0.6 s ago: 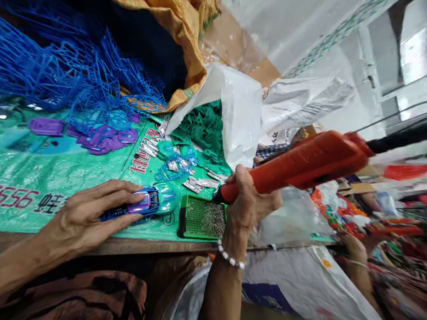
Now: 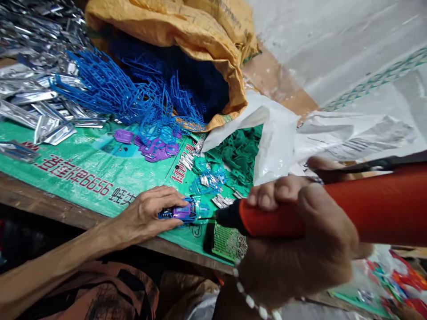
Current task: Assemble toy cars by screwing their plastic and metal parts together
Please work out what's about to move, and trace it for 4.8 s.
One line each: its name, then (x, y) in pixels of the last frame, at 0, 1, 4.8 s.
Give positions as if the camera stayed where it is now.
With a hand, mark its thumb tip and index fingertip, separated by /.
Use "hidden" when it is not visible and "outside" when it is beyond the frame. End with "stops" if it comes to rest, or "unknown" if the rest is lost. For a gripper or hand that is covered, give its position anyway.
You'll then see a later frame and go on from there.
red electric screwdriver: (354, 209) (314, 194) hidden
right hand: (295, 181)/(303, 190) (251, 173)/(264, 179) unknown

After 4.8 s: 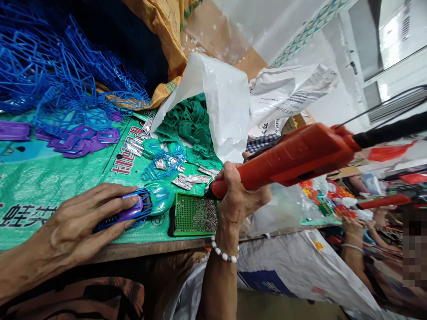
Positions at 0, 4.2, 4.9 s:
red electric screwdriver: hidden (286, 146) (236, 110)
left hand: (124, 213)/(141, 201) (136, 215)/(134, 195) (135, 216)/(132, 198)

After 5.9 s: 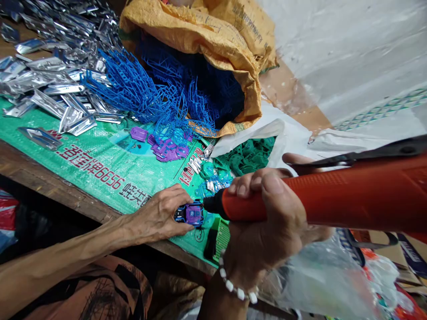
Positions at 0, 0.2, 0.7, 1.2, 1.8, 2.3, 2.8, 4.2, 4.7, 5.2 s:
red electric screwdriver: (334, 194) (336, 193) outside (424, 229) (379, 204) (346, 165) (360, 100) stops
blue, green and purple toy car: (192, 214) (192, 214) (193, 216) (193, 214) (179, 198) (158, 177) (139, 159) (165, 184) (166, 190) (167, 195)
chrome side trim piece: hidden hidden hidden hidden hidden (145, 202) (145, 202) (178, 186) (175, 193) (172, 203)
left hand: (190, 221)/(193, 208) (190, 219)/(192, 211) (189, 223)/(197, 207) (185, 218)/(199, 204) (173, 202)/(182, 189) (162, 170)/(157, 169) (137, 144)/(142, 141) (164, 182)/(162, 157) (164, 192)/(167, 168) (164, 199)/(167, 172)
right hand: (263, 170)/(284, 163) (249, 170)/(278, 163) (314, 187)/(339, 180) (294, 195)/(311, 185) (274, 183)/(291, 176) (257, 162)/(278, 158) (181, 192)/(204, 177) (183, 184)/(186, 169) (180, 188)/(178, 176) (177, 188)/(179, 183)

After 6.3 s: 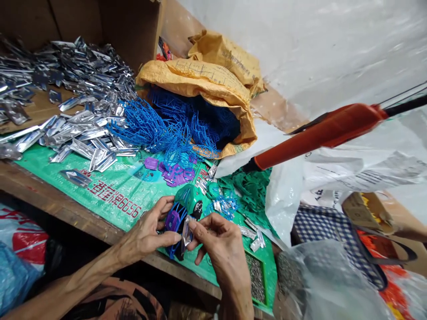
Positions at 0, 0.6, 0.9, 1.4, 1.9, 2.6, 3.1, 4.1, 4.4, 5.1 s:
blue, green and purple toy car: (180, 222) (180, 226) (178, 225) (178, 220) (177, 219) (174, 207) (175, 210) (176, 209) (175, 210) (183, 233)
chrome side trim piece: (187, 232) (185, 235) (181, 227) (179, 223) (181, 222) (183, 213) (185, 214) (186, 214) (184, 213) (190, 237)
left hand: (181, 236)/(177, 201) (179, 235)/(184, 193) (184, 233)/(181, 191) (183, 230)/(179, 189) (184, 231)/(176, 186) (176, 210)/(165, 181) (177, 210)/(163, 181) (180, 216)/(169, 182) (179, 214)/(170, 182) (190, 231)/(189, 202)
right hand: (187, 216)/(192, 231) (190, 214)/(192, 233) (187, 215)/(188, 236) (184, 242)/(186, 217) (175, 244)/(186, 219) (184, 234)/(183, 224) (189, 233)/(185, 221) (189, 230)/(185, 217) (186, 229)/(181, 217) (202, 242)/(198, 233)

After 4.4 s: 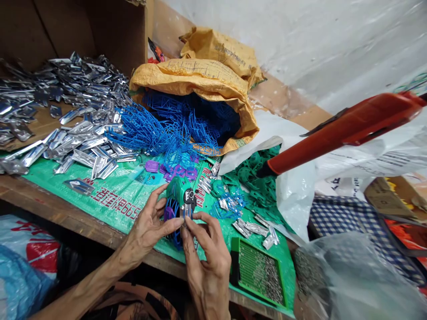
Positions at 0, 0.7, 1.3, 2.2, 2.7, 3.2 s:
red electric screwdriver: (340, 132) (340, 132) (340, 132) outside outside outside
blue, green and purple toy car: (178, 212) (188, 235) (204, 242) (208, 246) hidden hidden
chrome side trim piece: (186, 214) (195, 238) (202, 248) (209, 248) hidden hidden
left hand: (182, 216)/(171, 183) (195, 233)/(193, 202) (203, 245)/(213, 229) (218, 244)/(214, 232) unknown
right hand: (190, 231)/(183, 218) (208, 243)/(203, 234) (283, 211)/(294, 196) (338, 209)/(364, 197) (319, 236)/(324, 235) (321, 255)/(323, 261)

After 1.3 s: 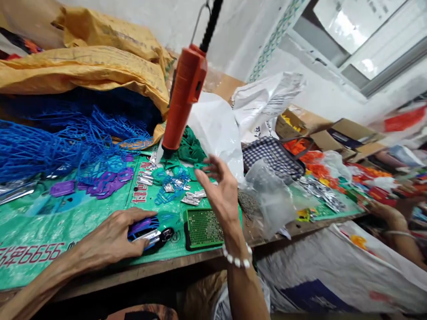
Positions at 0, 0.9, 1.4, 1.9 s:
red electric screwdriver: (183, 100) (253, 120) (259, 164) (274, 184)
left hand: (147, 237)/(160, 216) (159, 227)/(163, 218) unknown
right hand: (196, 170)/(206, 154) (213, 150)/(231, 134) (212, 177)/(223, 174) (222, 190)/(229, 193)

